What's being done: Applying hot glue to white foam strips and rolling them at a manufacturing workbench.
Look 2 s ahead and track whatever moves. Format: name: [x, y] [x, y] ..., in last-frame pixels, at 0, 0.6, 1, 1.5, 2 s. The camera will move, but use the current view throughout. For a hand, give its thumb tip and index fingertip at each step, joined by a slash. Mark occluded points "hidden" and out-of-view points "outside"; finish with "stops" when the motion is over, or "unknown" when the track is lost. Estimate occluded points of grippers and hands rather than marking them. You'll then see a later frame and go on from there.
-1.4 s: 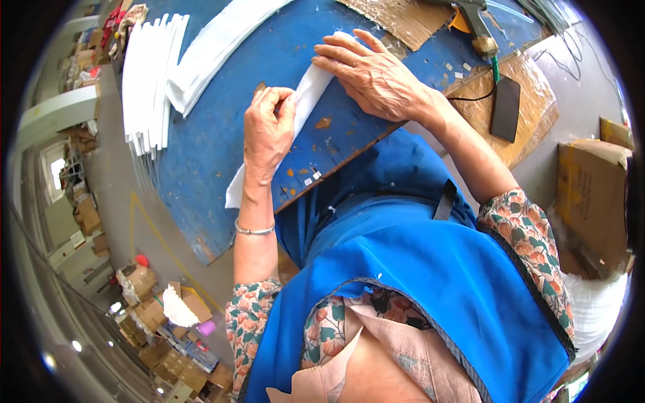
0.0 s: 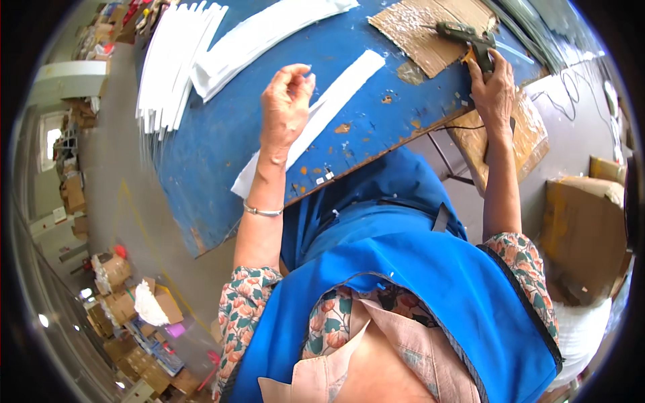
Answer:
dark green hot glue gun: [474, 41] [457, 55] [397, 130] [374, 130] [377, 127]
left hand: [312, 80]/[310, 77] [260, 147]/[256, 140] [222, 175]/[211, 167] [238, 186]/[235, 180] [239, 186]/[239, 183]
right hand: [471, 58]/[490, 49] [448, 69]/[462, 62] [400, 147]/[404, 131] [384, 145]/[390, 132] [388, 145]/[394, 130]

